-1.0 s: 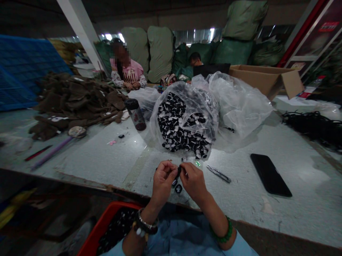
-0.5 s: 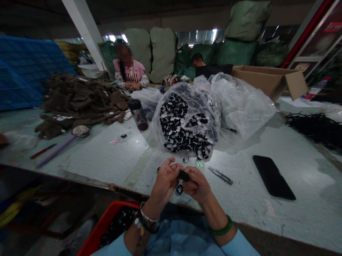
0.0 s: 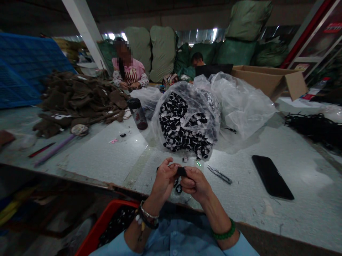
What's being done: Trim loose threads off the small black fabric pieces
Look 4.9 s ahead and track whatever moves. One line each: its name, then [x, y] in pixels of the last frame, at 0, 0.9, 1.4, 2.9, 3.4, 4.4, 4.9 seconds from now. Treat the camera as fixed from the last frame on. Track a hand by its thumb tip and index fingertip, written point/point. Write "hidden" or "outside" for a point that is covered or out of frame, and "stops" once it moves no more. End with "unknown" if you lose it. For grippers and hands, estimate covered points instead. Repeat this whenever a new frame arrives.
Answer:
small black fabric piece: hidden hidden [200, 154] [180, 166] [179, 172] [179, 169] [180, 169]
left hand: [179, 167]/[174, 160] [177, 169]/[175, 162] [175, 168]/[171, 163] [180, 169]/[177, 160] [176, 172]/[174, 159] [177, 170]/[178, 166] [176, 172]/[181, 165]
right hand: [184, 170]/[184, 175] [185, 170]/[186, 175] [199, 159]/[199, 158] [183, 170]/[180, 172] [183, 171]/[182, 175] [183, 171]/[184, 172] [184, 171]/[183, 175]

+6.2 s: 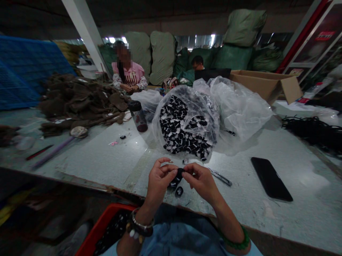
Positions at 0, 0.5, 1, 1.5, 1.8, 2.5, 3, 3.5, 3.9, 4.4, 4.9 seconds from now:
small black fabric piece: [180, 173] [184, 171] [184, 172] [183, 178] [183, 180] [186, 173] [185, 172] [185, 174] [186, 175] [184, 171] [184, 179]
left hand: [176, 170]/[169, 161] [180, 173]/[177, 166] [181, 170]/[173, 162] [179, 178]/[179, 165] [182, 174]/[178, 165] [183, 174]/[180, 169] [184, 172]/[181, 170] [182, 171]/[177, 162] [183, 173]/[180, 162] [180, 170]/[176, 163] [182, 176]/[181, 169]
right hand: [184, 173]/[183, 173] [188, 170]/[185, 167] [188, 171]/[187, 172] [188, 177]/[188, 179] [185, 175]/[186, 177] [189, 174]/[185, 175] [187, 172]/[183, 175] [191, 173]/[189, 175] [190, 171]/[191, 177] [190, 172]/[189, 173] [189, 177]/[191, 181]

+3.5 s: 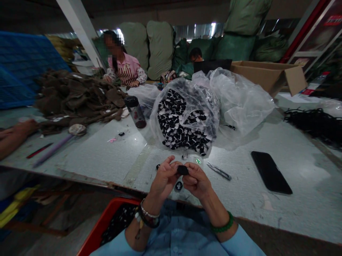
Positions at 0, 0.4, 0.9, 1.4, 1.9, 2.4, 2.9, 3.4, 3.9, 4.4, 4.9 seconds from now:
small black fabric piece: hidden hidden hidden hidden [185, 149] [177, 157] [176, 161] [180, 165] [178, 167] [180, 178] [180, 165]
left hand: [180, 167]/[175, 158] [181, 169]/[177, 158] [178, 166]/[174, 159] [180, 172]/[179, 165] [173, 166]/[171, 163] [173, 156]/[174, 154] [175, 165]/[171, 159] [178, 171]/[177, 165] [178, 171]/[178, 163] [178, 180]/[178, 162] [179, 169]/[173, 161]
right hand: [188, 169]/[187, 171] [187, 167]/[189, 173] [187, 168]/[186, 169] [187, 173]/[189, 176] [188, 155]/[185, 153] [181, 158]/[178, 158] [186, 166]/[185, 168] [184, 169]/[183, 168] [182, 171]/[181, 173] [184, 172]/[183, 178] [183, 170]/[182, 174]

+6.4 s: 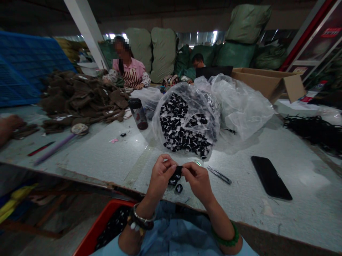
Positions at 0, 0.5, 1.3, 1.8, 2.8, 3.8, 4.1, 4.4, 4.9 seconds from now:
small black fabric piece: [179, 171] [183, 172] [181, 171] [184, 169] [186, 177] [185, 172] [184, 175] stops
left hand: [177, 165]/[172, 160] [180, 174]/[177, 160] [179, 169]/[177, 162] [183, 169]/[178, 165] [183, 170]/[178, 162] [180, 172]/[177, 162] [181, 174]/[176, 164] stops
right hand: [183, 170]/[181, 172] [188, 167]/[188, 171] [184, 174]/[182, 181] [188, 167]/[185, 169] [190, 178]/[188, 178] [188, 173]/[188, 175] [188, 177]/[188, 178] [188, 178]/[187, 183] [187, 178]/[187, 180]

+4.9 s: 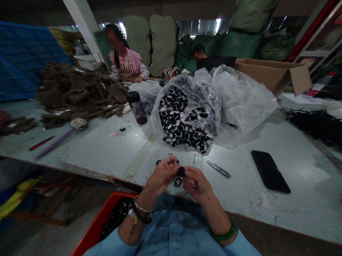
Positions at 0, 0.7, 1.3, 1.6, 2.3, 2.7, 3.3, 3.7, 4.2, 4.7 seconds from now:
small black fabric piece: [181, 171] [185, 165] [175, 159] hidden hidden hidden hidden hidden hidden hidden
small black fabric piece: hidden hidden hidden [181, 133] [176, 149] [176, 153] [178, 156] [176, 159] [177, 159] [177, 156]
thin metal pick: hidden [168, 160] [159, 153] [163, 151] hidden hidden hidden [166, 153] stops
left hand: [179, 167]/[176, 160] [172, 161]/[169, 154] [164, 156]/[161, 151] [166, 154]/[164, 151] [174, 150]/[173, 147] [175, 155]/[173, 149] [175, 156]/[169, 148] [173, 158]/[170, 149] [176, 159]/[173, 153] [175, 157]/[170, 149]
right hand: [186, 172]/[185, 173] [189, 165]/[189, 167] [179, 160]/[178, 161] [181, 136]/[183, 132] [178, 151]/[178, 150] [179, 153]/[178, 157] [181, 157]/[180, 158] [179, 158]/[179, 158] [181, 157]/[181, 158] [181, 158]/[178, 161]

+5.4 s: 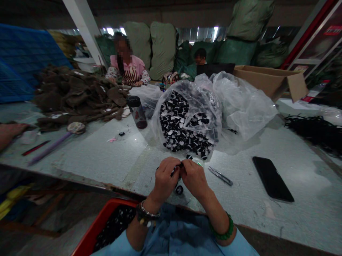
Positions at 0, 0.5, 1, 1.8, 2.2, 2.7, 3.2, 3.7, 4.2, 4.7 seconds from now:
left hand: [177, 167]/[180, 164] [174, 163]/[174, 156] [178, 165]/[173, 156] [178, 162]/[172, 154] [182, 167]/[177, 164] [180, 169]/[176, 163] [180, 167]/[175, 159] stops
right hand: [184, 167]/[180, 168] [181, 165]/[180, 169] [184, 164]/[181, 166] [185, 163]/[187, 167] [185, 164]/[183, 169] [185, 173]/[183, 173] [186, 170]/[183, 173] [186, 170]/[186, 173] [189, 165]/[190, 172] [188, 167]/[189, 170]

